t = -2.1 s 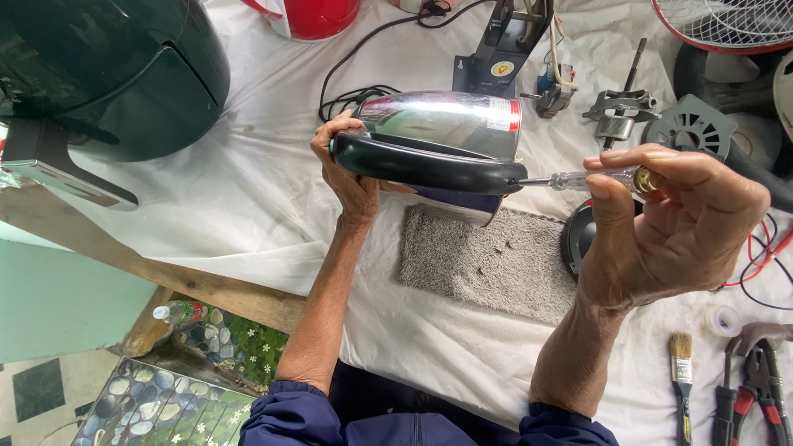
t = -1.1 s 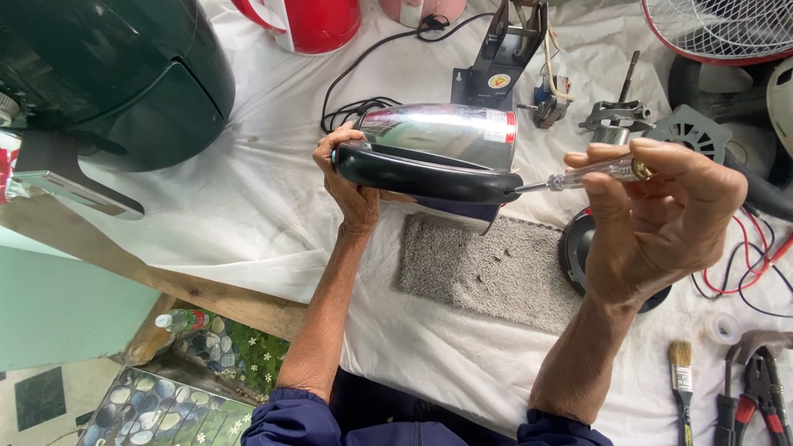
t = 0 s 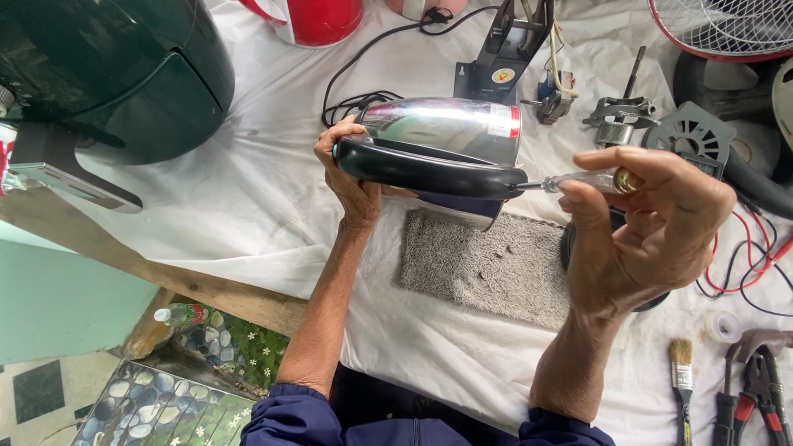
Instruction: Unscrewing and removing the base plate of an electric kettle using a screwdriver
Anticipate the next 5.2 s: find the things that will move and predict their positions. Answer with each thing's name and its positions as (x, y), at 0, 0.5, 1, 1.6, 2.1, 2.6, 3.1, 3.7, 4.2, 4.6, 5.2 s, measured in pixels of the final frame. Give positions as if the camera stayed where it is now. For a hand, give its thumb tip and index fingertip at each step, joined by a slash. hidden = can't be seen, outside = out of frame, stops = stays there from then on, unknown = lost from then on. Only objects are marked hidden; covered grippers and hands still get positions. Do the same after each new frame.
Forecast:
clear-handled screwdriver: (579, 183) (589, 184) (583, 180) (579, 181) (576, 182) (559, 194) (556, 202) (567, 191) (568, 190) (575, 179) (564, 178)
left hand: (369, 152)/(351, 134) (366, 149)/(349, 134) (364, 149)/(348, 134) (365, 153)/(348, 133) (365, 154)/(346, 133) (364, 149)/(347, 135) (364, 151)/(347, 134) (363, 149)/(348, 134) (363, 148)/(346, 133) (386, 130)/(361, 119) (381, 136)/(365, 121)
right hand: (573, 179)/(637, 162) (595, 169)/(653, 162) (588, 162)/(641, 163) (584, 165)/(632, 164) (579, 170)/(634, 167) (564, 195)/(608, 190) (558, 208)/(597, 198) (575, 189)/(622, 181) (575, 185)/(620, 180) (582, 177)/(616, 176) (559, 178)/(607, 175)

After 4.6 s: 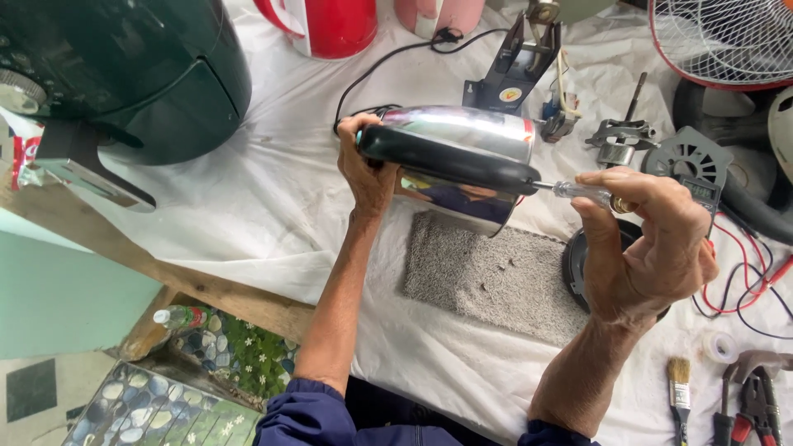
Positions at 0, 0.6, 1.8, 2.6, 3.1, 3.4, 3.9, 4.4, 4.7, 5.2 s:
clear-handled screwdriver: (580, 192) (569, 191) (571, 196) (569, 209) (551, 227) (590, 203) (581, 206) (576, 210) (568, 214) (568, 215)
left hand: (397, 140)/(374, 129) (393, 145)/(377, 131) (383, 138)/(374, 135) stops
right hand: (587, 190)/(618, 190) (565, 190)/(610, 188) (584, 194)/(611, 192) (575, 206)/(615, 195) (572, 240)/(566, 248) (607, 195)/(645, 197) (589, 199)/(636, 202) (583, 208)/(623, 209) (572, 216)/(607, 221) (576, 217)/(609, 222)

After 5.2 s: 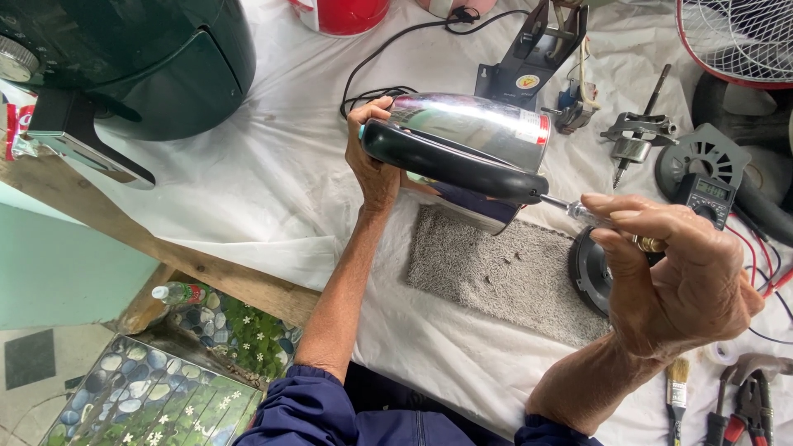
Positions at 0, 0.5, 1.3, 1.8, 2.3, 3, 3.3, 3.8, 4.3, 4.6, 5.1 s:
clear-handled screwdriver: (593, 217) (591, 218) (588, 219) (571, 230) (593, 213) (593, 212) (590, 219) (586, 221) (583, 223) (580, 206) (605, 207)
right hand: (602, 219)/(636, 227) (600, 217)/(630, 228) (592, 221)/(623, 231) (581, 247)/(582, 251) (587, 223)/(651, 216) (594, 215)/(655, 223) (586, 220)/(641, 228) (579, 226)/(635, 232) (576, 231)/(618, 231) (577, 208)/(634, 207) (614, 216)/(672, 207)

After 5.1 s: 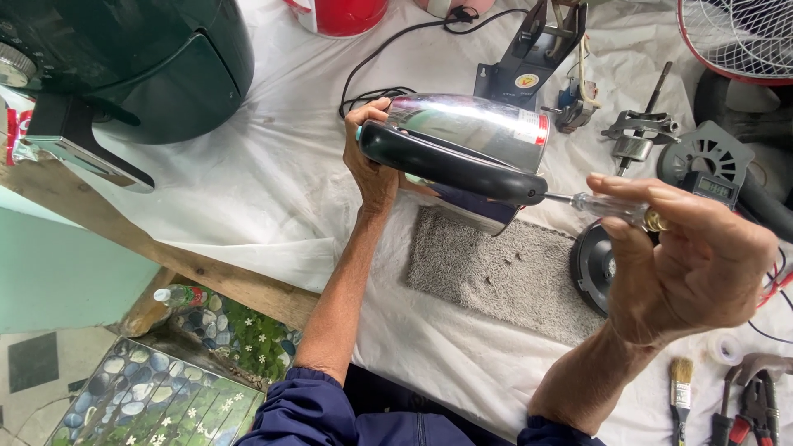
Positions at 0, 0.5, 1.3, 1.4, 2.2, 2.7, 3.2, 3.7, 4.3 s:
clear-handled screwdriver: (602, 207) (598, 207) (589, 215) (588, 215) (583, 214) (583, 216) (575, 219) (596, 212) (602, 213)
right hand: (611, 216)/(670, 207) (605, 218)/(653, 202) (617, 226)/(617, 215) (616, 228)/(618, 220) (614, 222)/(613, 220) (610, 224)/(604, 221) (614, 245)/(589, 238) (624, 218)/(645, 217) (601, 211)/(667, 225)

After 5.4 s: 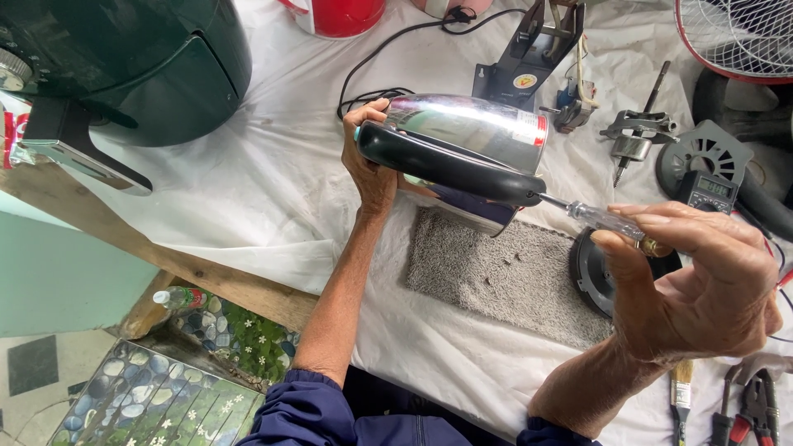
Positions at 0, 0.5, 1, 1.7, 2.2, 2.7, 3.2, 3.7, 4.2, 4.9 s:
clear-handled screwdriver: (600, 219) (597, 218) (601, 220) (597, 217) (594, 219) (595, 215) (578, 213) (595, 207) (603, 205) (599, 201)
right hand: (602, 225)/(659, 232) (600, 221)/(653, 227) (612, 224)/(666, 233) (602, 218)/(657, 226) (590, 218)/(643, 233) (591, 214)/(668, 222) (576, 218)/(627, 226) (608, 214)/(640, 214) (616, 207)/(658, 209) (619, 203)/(657, 204)

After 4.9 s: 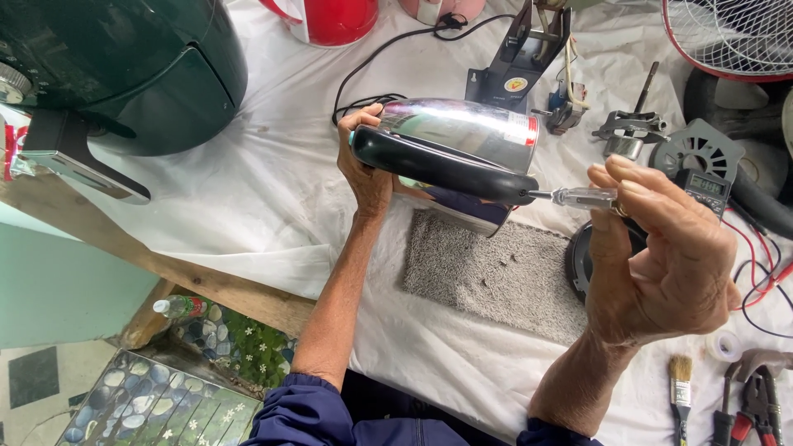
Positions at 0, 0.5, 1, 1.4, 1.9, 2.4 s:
right hand: (601, 199)/(637, 199) (605, 200)/(626, 197) (611, 195)/(637, 195) (607, 196)/(626, 201) (607, 210)/(629, 195) (603, 205)/(615, 199)

